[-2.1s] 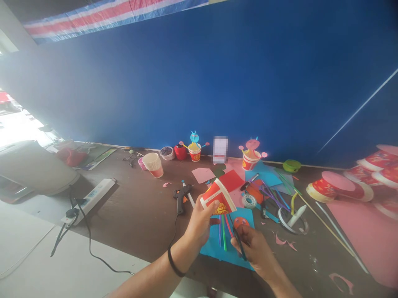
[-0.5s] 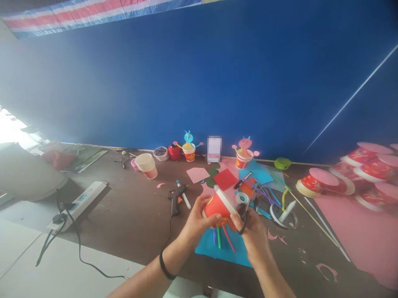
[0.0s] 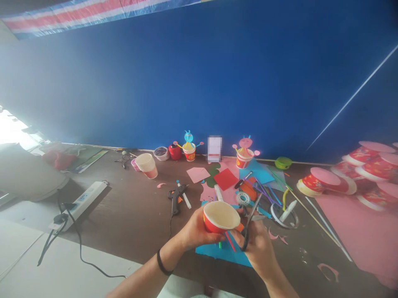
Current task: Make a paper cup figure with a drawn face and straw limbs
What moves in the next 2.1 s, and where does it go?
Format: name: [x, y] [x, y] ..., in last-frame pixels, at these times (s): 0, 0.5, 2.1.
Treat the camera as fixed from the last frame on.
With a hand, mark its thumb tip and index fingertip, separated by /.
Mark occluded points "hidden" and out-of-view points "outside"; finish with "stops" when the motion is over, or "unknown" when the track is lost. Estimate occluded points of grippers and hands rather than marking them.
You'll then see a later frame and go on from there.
red paper cup: [220, 219] [209, 209] [214, 209]
black-handled scissors: [248, 223] [247, 237] [250, 238]
left hand: [227, 239]/[226, 210] [213, 218]/[218, 202] [218, 220]/[223, 208]
right hand: [229, 231]/[237, 213] [242, 247]/[237, 223] [243, 248]/[254, 245]

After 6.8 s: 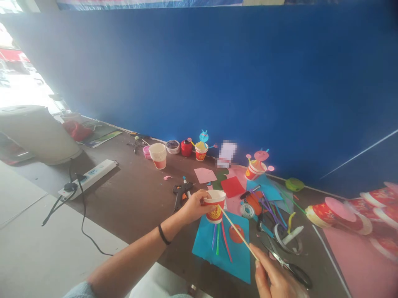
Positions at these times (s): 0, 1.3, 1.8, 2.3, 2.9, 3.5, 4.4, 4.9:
red paper cup: [215, 206] [214, 198] [218, 200] [216, 201] [215, 204] [213, 205] [210, 202] [210, 201]
wooden stick: hidden [233, 238] [231, 237] [230, 236] [227, 236] [223, 232] [218, 226] [218, 224]
left hand: [217, 207]/[214, 203] [210, 203]/[215, 203] [214, 209]/[219, 210] [210, 196]/[212, 187] [210, 200]/[215, 197] [206, 198]/[212, 196] [205, 194]/[209, 193] [203, 194]/[209, 192]

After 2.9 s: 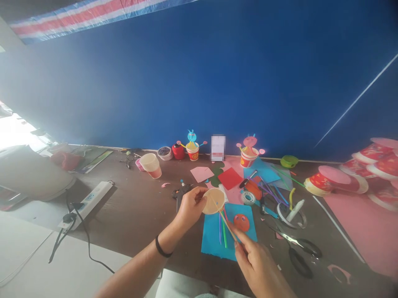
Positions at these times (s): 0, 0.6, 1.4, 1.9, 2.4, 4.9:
red paper cup: [213, 201] [210, 202] [208, 200] [207, 199] [206, 198] [218, 222]
wooden stick: [229, 229] [225, 226] [219, 221] [219, 220] [216, 217] hidden
left hand: [206, 198]/[211, 194] [202, 197]/[208, 193] [201, 194]/[205, 192] [199, 194]/[205, 190] [199, 193]/[204, 189] [220, 218]/[217, 219]
right hand: [239, 242]/[228, 224] [231, 238]/[222, 222] [227, 234]/[217, 219] [224, 229]/[217, 218] [227, 236]/[216, 216] unknown

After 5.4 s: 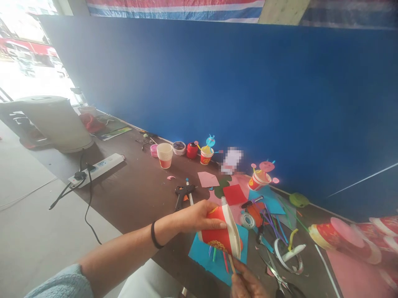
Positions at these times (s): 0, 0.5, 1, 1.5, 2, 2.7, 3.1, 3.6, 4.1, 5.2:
red paper cup: [223, 229] [229, 229] [220, 218] [226, 224] [230, 224] [227, 224] [217, 215] [208, 206] [206, 198] [221, 208]
wooden stick: hidden hidden [219, 221] [220, 215] [222, 213] [222, 214] [221, 217] [218, 233] [266, 241] hidden
bunch of colored straws: [216, 254] [216, 254] [216, 254] [216, 254] [216, 254] [216, 254] [216, 254] [216, 254] [216, 254] [260, 209]
left hand: [228, 227]/[220, 228] [230, 242]/[230, 223] [220, 247]/[223, 206] [227, 241]/[228, 210] [230, 242]/[231, 210] [231, 237]/[228, 207] unknown

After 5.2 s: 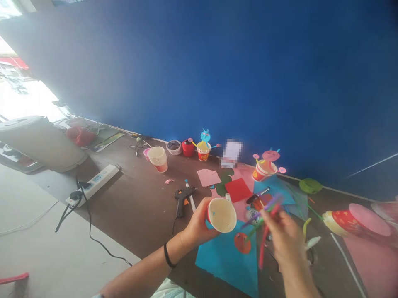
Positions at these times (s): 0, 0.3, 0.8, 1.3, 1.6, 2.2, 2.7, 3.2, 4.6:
red paper cup: [221, 215] [225, 226] [221, 234] [219, 234] [220, 237] [218, 231] [217, 230] [223, 237] [216, 228]
bunch of colored straws: [263, 220] [264, 239] [241, 260] [236, 258] [239, 261] [241, 279] [238, 284] [247, 295] [247, 286]
left hand: [223, 229]/[219, 202] [230, 241]/[226, 212] [226, 252]/[222, 220] [223, 250]/[219, 223] [226, 252]/[222, 224] [225, 251]/[216, 221] [225, 252]/[214, 220] [222, 253]/[223, 225] [223, 248]/[218, 216]
right hand: [260, 210]/[262, 215] [270, 226]/[272, 222] [236, 237]/[235, 232] [228, 238]/[228, 240] [229, 238]/[229, 244] [224, 245]/[216, 242] [224, 259]/[220, 248] [243, 240]/[232, 237] [226, 231]/[216, 224]

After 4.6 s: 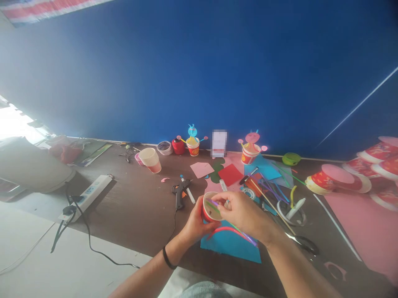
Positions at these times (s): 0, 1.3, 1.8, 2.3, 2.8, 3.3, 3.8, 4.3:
red paper cup: [213, 208] [214, 213] [215, 214] [215, 215] [220, 221] [220, 219] [220, 226] [223, 218]
bunch of colored straws: [236, 230] [247, 250] [250, 253] [248, 250] [241, 231] [237, 239] [215, 239] [220, 241]
left hand: [221, 223]/[213, 197] [220, 226]/[217, 199] [225, 227]/[221, 201] [212, 206]/[217, 205] [214, 203]/[217, 206] [214, 200]/[214, 206] [217, 199]/[214, 209] [210, 209]/[219, 200]
right hand: [220, 204]/[211, 202] [222, 206]/[220, 215] [223, 206]/[223, 217] [226, 207]/[225, 218] [222, 200]/[214, 202] [221, 201]/[213, 205] [221, 205]/[218, 212] [225, 199]/[220, 204]

